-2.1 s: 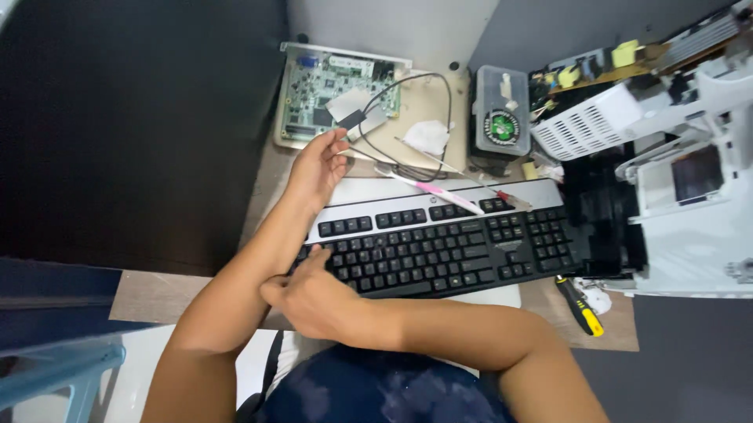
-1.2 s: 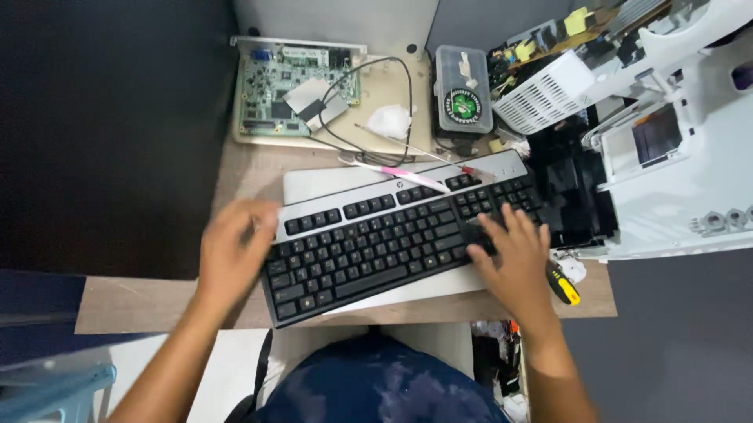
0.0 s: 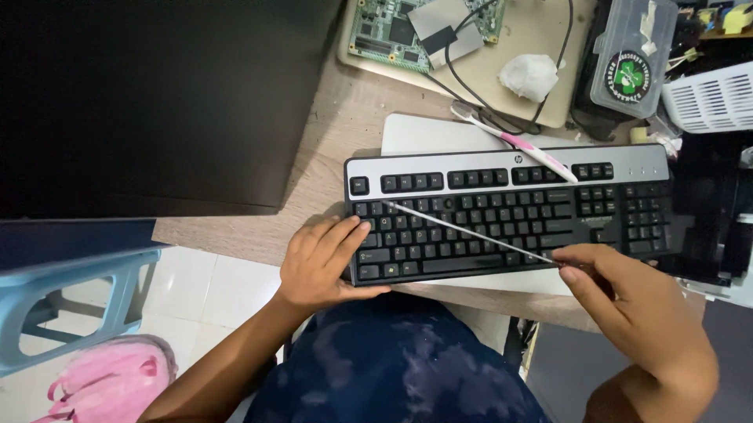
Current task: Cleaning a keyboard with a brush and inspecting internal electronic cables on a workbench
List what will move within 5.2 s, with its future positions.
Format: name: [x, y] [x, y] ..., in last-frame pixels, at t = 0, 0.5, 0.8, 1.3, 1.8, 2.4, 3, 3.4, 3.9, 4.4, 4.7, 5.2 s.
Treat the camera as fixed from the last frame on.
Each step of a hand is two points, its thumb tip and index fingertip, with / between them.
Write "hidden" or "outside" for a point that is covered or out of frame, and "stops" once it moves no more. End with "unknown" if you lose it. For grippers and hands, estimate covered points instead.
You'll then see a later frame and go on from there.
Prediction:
long red-handled screwdriver: [518, 249] [510, 257] [509, 275] [474, 262] [463, 276] [451, 270] [509, 187] [497, 193] [502, 213] [510, 279] [494, 279] [502, 300]
left hand: [392, 294]/[366, 227] [393, 294]/[368, 229] [393, 292]/[370, 230] [391, 291]/[369, 229] [365, 230]/[360, 192] [368, 205]/[371, 187] [360, 203]/[372, 181] [365, 211]/[379, 178] [366, 219]/[377, 178] [363, 213]/[376, 168] [364, 209]/[383, 178] [366, 205]/[379, 178]
right hand: [568, 272]/[555, 260] [551, 281]/[547, 261] [530, 288]/[568, 311] [496, 266]/[536, 297] [489, 299]/[481, 281] [478, 295]/[470, 280] [409, 199]/[420, 190] [400, 205]/[414, 202] [402, 205]/[414, 207] [414, 228]/[401, 212] [416, 230]/[409, 232] [413, 225]/[416, 238]

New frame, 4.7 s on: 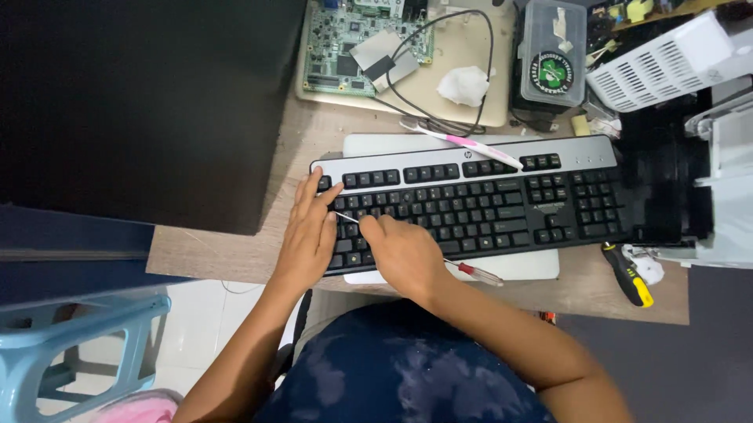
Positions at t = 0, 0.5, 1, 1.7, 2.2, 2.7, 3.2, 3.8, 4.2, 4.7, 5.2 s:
pink and white toothbrush: [461, 141] [461, 141] [461, 141] [460, 137] [457, 134] [447, 125] [448, 128] [449, 125] stops
long red-handled screwdriver: [447, 261] [451, 274] [460, 117] [555, 125] stops
small black keycap: hidden hidden [371, 136] [412, 105] [406, 103] [395, 94] [392, 94] [388, 94] [391, 98] [394, 98] [395, 92]
left hand: [329, 217]/[342, 187] [328, 212]/[338, 187] [375, 150]/[380, 120] [414, 112]/[423, 95] [407, 110]/[417, 94] [396, 101]/[398, 85] [398, 105]/[393, 86] [400, 110]/[389, 87] [402, 111]/[389, 90] [402, 111]/[392, 89] [392, 99]/[392, 79]
right hand: [378, 229]/[373, 233] [369, 222]/[376, 235] [476, 117]/[469, 115] [477, 120]/[467, 111] [464, 126]/[464, 118] [462, 125]/[451, 118] [449, 138]/[447, 116] [451, 134]/[445, 114] [451, 137]/[444, 116] [452, 135]/[446, 115] [452, 131]/[448, 112]

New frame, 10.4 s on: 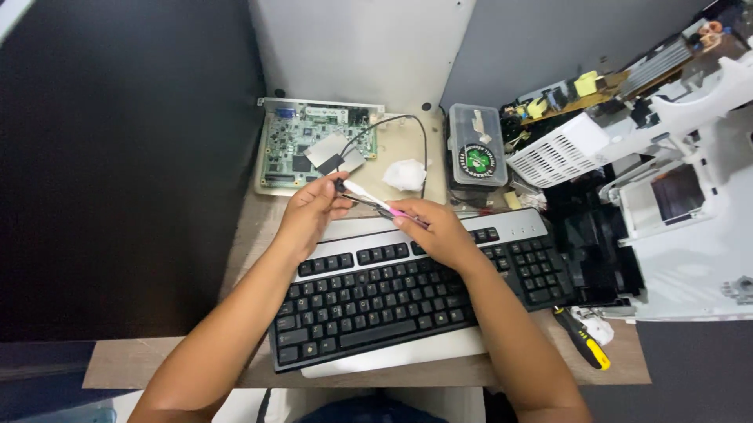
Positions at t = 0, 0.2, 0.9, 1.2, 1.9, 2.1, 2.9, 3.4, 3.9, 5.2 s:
left hand: [332, 183]/[345, 175] [327, 179]/[344, 176] [341, 191]/[341, 177] [345, 196]/[340, 185] [347, 193]/[345, 176] [348, 195]/[345, 175] [348, 198]/[344, 176] [347, 196]/[342, 178] stops

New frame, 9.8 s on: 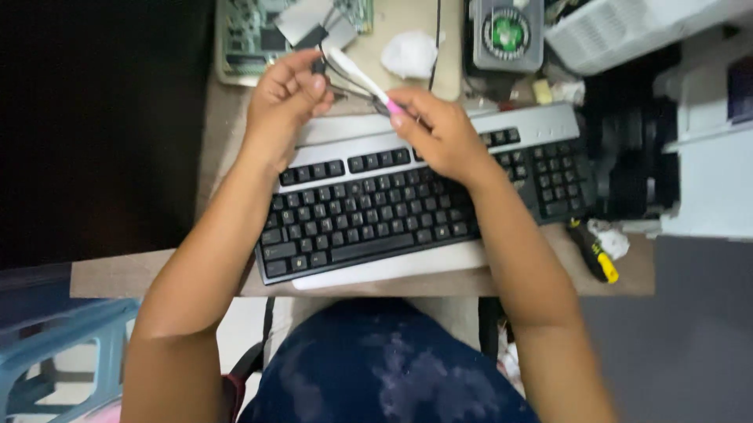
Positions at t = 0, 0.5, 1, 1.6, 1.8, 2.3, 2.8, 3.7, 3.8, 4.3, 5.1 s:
small black keycap: [319, 67] [329, 83] [327, 79] [331, 83] [329, 78] [329, 77] [327, 76] [327, 83] [326, 85] [326, 83] [325, 79]
left hand: [322, 83]/[317, 57] [334, 90]/[332, 68] [330, 89]/[328, 67] [332, 93]/[328, 70] [332, 89]/[328, 64] [330, 86]/[328, 62] [324, 85]/[327, 66] [331, 92]/[327, 71] [329, 91]/[325, 68] stops

